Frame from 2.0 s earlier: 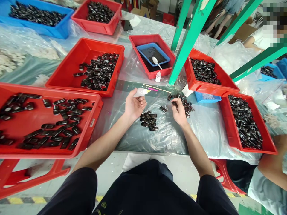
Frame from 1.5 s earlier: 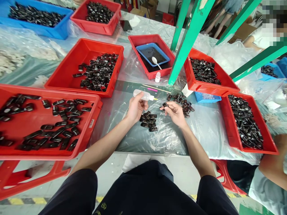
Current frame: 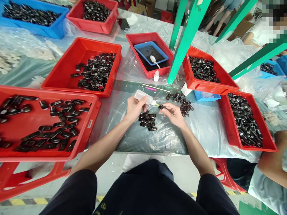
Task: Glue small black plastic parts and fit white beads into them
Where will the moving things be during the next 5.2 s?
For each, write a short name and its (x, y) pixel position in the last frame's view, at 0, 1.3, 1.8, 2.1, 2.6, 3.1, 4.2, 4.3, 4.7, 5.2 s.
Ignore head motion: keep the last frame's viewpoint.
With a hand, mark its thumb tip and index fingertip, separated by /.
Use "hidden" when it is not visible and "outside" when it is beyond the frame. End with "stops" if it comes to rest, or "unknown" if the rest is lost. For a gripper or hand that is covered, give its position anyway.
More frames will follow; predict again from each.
translucent glue bottle with yellow nozzle: (143, 97) (143, 96) (143, 96) (143, 96) (141, 94) (136, 91) stops
small black plastic part: (161, 107) (162, 106) (162, 106) (161, 106) (164, 104) (167, 103) (166, 101) (166, 101) (164, 106) (158, 121)
left hand: (149, 95)/(147, 102) (148, 94)/(147, 101) (148, 95)/(148, 101) (148, 94)/(148, 101) (143, 91)/(146, 98) (131, 83)/(137, 90) (133, 84)/(140, 91) stops
right hand: (161, 109)/(160, 107) (161, 109)/(159, 103) (162, 109)/(159, 103) (162, 109)/(159, 103) (163, 108)/(162, 101) (164, 105)/(167, 102) (165, 104)/(166, 101) (165, 104)/(166, 101) (162, 107)/(162, 106) (158, 115)/(160, 116)

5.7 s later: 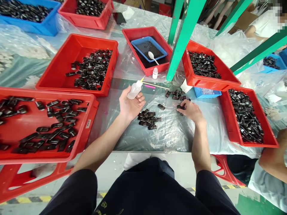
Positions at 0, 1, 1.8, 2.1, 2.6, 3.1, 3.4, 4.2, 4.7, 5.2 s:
translucent glue bottle with yellow nozzle: (135, 90) (136, 90) (136, 90) (136, 90) (137, 91) (137, 91) (139, 90) (143, 96) stops
small black plastic part: (181, 107) (174, 106) (174, 98) (174, 98) (173, 98) (172, 98) (171, 99) (166, 101) (164, 103) (164, 104)
left hand: (131, 82)/(137, 90) (132, 83)/(137, 90) (132, 83)/(137, 90) (132, 82)/(137, 90) (133, 83)/(138, 90) (135, 83)/(138, 92) (138, 83)/(139, 91) (148, 94)/(146, 99) (151, 97)/(149, 97) (150, 95)/(146, 99)
right hand: (179, 110)/(180, 107) (174, 107)/(173, 105) (171, 99)/(172, 99) (171, 98)/(171, 100) (171, 97)/(172, 105) (173, 98)/(173, 103) (168, 100)/(169, 98) (168, 104)/(164, 101) (166, 105)/(162, 103) (165, 106)/(161, 103)

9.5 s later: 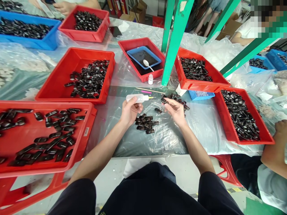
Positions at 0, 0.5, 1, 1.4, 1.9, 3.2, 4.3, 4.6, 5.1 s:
small black plastic part: (164, 101) (164, 102) (163, 107) (162, 109) (152, 118) hidden hidden hidden hidden
small black plastic part: (158, 110) (158, 110) (158, 110) (158, 110) (158, 110) (158, 110) (166, 102) (165, 104) (155, 113)
left hand: (138, 96)/(141, 99) (136, 95)/(141, 97) (132, 93)/(137, 96) stops
right hand: (164, 104)/(161, 99) (166, 101)/(162, 104) (160, 108)/(157, 106) (160, 109)/(157, 109) (149, 120)/(151, 119) (162, 110)/(163, 109) (164, 105)/(166, 109) (164, 107)/(166, 110) (154, 117)/(161, 119)

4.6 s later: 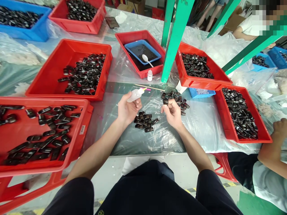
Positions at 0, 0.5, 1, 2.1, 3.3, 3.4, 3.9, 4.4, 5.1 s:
translucent glue bottle with yellow nozzle: (135, 94) (136, 95) (135, 95) (135, 95) (136, 95) (137, 95) (138, 98) (141, 100) (141, 102)
small black plastic part: (165, 102) (154, 111) hidden hidden hidden hidden hidden hidden hidden
small black plastic part: hidden hidden hidden (171, 99) (167, 108) (168, 106) (163, 102) (163, 102) (162, 104)
left hand: (133, 89)/(138, 93) (132, 88)/(138, 94) (132, 88)/(137, 93) (132, 90)/(138, 94) (134, 90)/(138, 94) (134, 91)/(139, 95) (142, 96)/(140, 98) (144, 99)/(142, 100) (145, 100)/(142, 101)
right hand: (163, 105)/(166, 108) (154, 115)/(161, 118) (160, 115)/(166, 118) (166, 100)/(168, 100) (162, 107)/(163, 108) (163, 105)/(164, 105) (163, 104)/(162, 101) (164, 105)/(163, 102) (162, 106)/(161, 104)

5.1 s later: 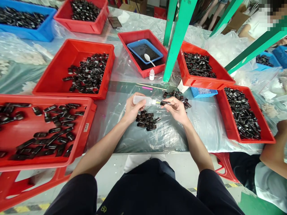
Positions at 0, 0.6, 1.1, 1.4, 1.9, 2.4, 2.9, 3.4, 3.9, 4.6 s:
translucent glue bottle with yellow nozzle: (143, 100) (143, 101) (143, 100) (142, 99) (142, 100) (141, 100) (141, 100) (140, 100) stops
small black plastic part: (164, 103) (163, 104) (164, 104) (163, 102) (163, 102) (163, 103) (163, 103) (161, 103) (154, 110) (149, 114)
left hand: (147, 99)/(144, 99) (147, 98)/(144, 100) (147, 99)/(144, 101) (146, 99)/(143, 99) (145, 99)/(143, 99) (146, 98)/(143, 99) (145, 99)/(143, 99) (144, 100)/(142, 99) (142, 95)/(142, 98) (143, 95)/(141, 99)
right hand: (164, 105)/(163, 103) (164, 106)/(163, 103) (164, 106)/(162, 103) (166, 103)/(161, 101) (164, 105)/(160, 100) (164, 106)/(160, 101) (164, 106)/(160, 101) (160, 106)/(160, 103) (152, 114)/(153, 112) (146, 121)/(150, 118)

